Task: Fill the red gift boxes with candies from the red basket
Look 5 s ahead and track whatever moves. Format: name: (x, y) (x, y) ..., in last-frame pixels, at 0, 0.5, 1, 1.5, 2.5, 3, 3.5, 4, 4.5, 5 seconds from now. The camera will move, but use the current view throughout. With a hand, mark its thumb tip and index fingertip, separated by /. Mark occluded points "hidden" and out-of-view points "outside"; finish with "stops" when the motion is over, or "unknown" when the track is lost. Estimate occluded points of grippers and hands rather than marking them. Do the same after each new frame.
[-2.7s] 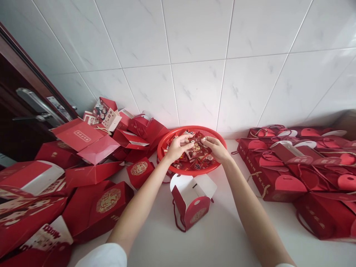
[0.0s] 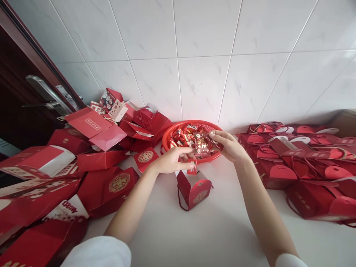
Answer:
small red gift box with cord handles: (194, 188) (195, 190) (195, 191) (194, 191) (197, 196) (198, 195) (204, 193) (204, 189) (203, 186) (203, 186)
bunch of dark red wrapped candies: (213, 141) (199, 169) (187, 184) (187, 195) (187, 195) hidden hidden hidden hidden hidden
left hand: (196, 166)/(197, 160) (179, 178)/(183, 172) (174, 187)/(183, 173) (174, 189)/(184, 171) (181, 204)/(191, 178) (193, 192)/(199, 168) (206, 184)/(205, 181) (204, 192)/(204, 179) (204, 186)/(202, 174) (186, 184)/(199, 176)
right hand: (209, 134)/(209, 139) (192, 163)/(202, 168) (188, 170)/(183, 175) (192, 163)/(186, 161) (213, 204)/(216, 208) (215, 203)/(210, 189) (208, 193)/(212, 177) (216, 174)/(211, 175) (209, 180)/(212, 182) (209, 182)/(204, 181)

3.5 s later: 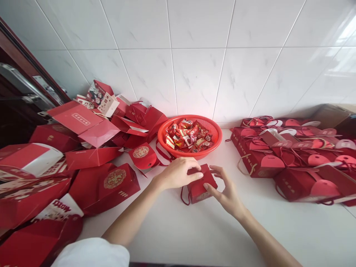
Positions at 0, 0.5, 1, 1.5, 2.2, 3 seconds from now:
small red gift box with cord handles: (200, 185) (200, 181) (199, 179) (199, 179) (199, 180) (209, 175)
left hand: (202, 176)/(202, 172) (200, 183)/(200, 171) (200, 177)/(198, 166) (183, 176)/(195, 169) (197, 161)/(202, 151) (209, 178)/(206, 160)
right hand: (204, 183)/(208, 169) (212, 166)/(207, 168) (206, 171)/(208, 173) (205, 173)/(201, 173) (202, 162)/(203, 167) (206, 157)/(207, 158)

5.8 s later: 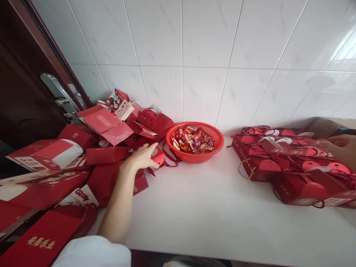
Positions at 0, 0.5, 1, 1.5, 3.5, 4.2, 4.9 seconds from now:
small red gift box with gold emblem: (155, 158) (154, 157) (165, 166) (191, 180) (205, 179) (197, 177) (197, 177)
red ribbon handle: (170, 156) (170, 159) (183, 168) (172, 180) hidden hidden hidden
left hand: (156, 165)/(156, 143) (157, 165)/(161, 144) (165, 146)/(165, 149) (191, 160)/(191, 166) (195, 165)/(199, 165) (189, 176)/(196, 157) (184, 183)/(190, 161)
right hand: (312, 140)/(319, 142) (221, 151)/(217, 150) (185, 169)/(178, 164) (189, 180)/(198, 185) (285, 132)/(280, 127) (205, 182)/(197, 166) (207, 189)/(207, 159)

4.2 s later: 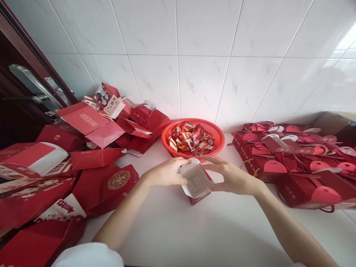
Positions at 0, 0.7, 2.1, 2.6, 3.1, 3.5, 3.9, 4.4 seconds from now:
bunch of red and silver wrapped candies: hidden hidden hidden hidden hidden hidden (211, 130) (218, 126)
left hand: (187, 182)/(195, 159) (182, 190)/(189, 163) (192, 141)/(198, 139) (188, 133)/(188, 136) (193, 136)/(197, 137) (196, 140)/(198, 141) (207, 127)/(210, 127) (210, 139)/(210, 137)
right hand: (206, 190)/(196, 170) (207, 195)/(207, 161) (208, 126)/(207, 127) (209, 127)/(208, 128) (209, 127)/(209, 128) (210, 127)/(209, 127) (206, 130)/(206, 129) (215, 125)/(216, 126)

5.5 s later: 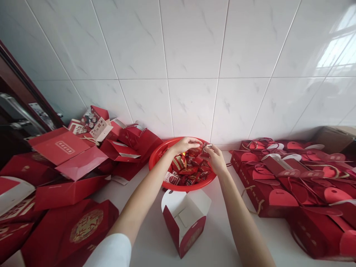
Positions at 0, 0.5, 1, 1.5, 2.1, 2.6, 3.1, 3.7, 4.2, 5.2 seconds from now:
left hand: (202, 147)/(202, 145) (196, 185)/(204, 174) (191, 152)/(185, 152) (185, 146)/(186, 147) (191, 184)/(197, 179) (198, 155)/(184, 153) (191, 154)/(194, 149) (189, 173)/(192, 172) (195, 184)/(193, 178) (198, 166)/(199, 163)
right hand: (204, 145)/(203, 146) (209, 145)/(210, 146) (210, 145)/(210, 146) (209, 145)/(210, 147) (209, 146)/(211, 148) (209, 146)/(209, 147) (208, 146)/(209, 147) (208, 146)/(209, 147) (208, 146)/(207, 146) (204, 145)/(206, 148)

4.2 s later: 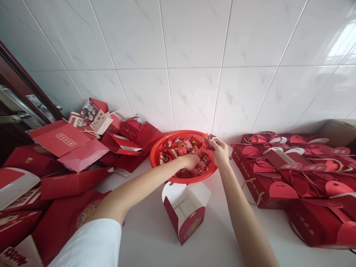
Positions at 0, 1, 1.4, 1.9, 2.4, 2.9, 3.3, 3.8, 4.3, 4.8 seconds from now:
bunch of red and silver wrapped candies: (210, 139) (207, 141) (206, 140) (206, 140) (207, 140) (207, 140) (207, 140) (207, 140) (203, 143) (193, 164)
left hand: (195, 177)/(193, 171) (198, 159)/(200, 157) (188, 173)/(192, 171) (192, 159)/(192, 160) (195, 149)/(193, 150) (191, 146)/(194, 145) (198, 171)/(206, 165) (204, 161)/(199, 166) (192, 155)/(195, 146) (178, 186)/(182, 187)
right hand: (208, 139)/(208, 140) (205, 138)/(207, 141) (206, 138)/(208, 141) (206, 138)/(208, 141) (207, 138)/(208, 140) (207, 138)/(209, 140) (208, 138)/(209, 140) (207, 138)/(209, 140) (207, 138)/(207, 141) (193, 167)/(195, 168)

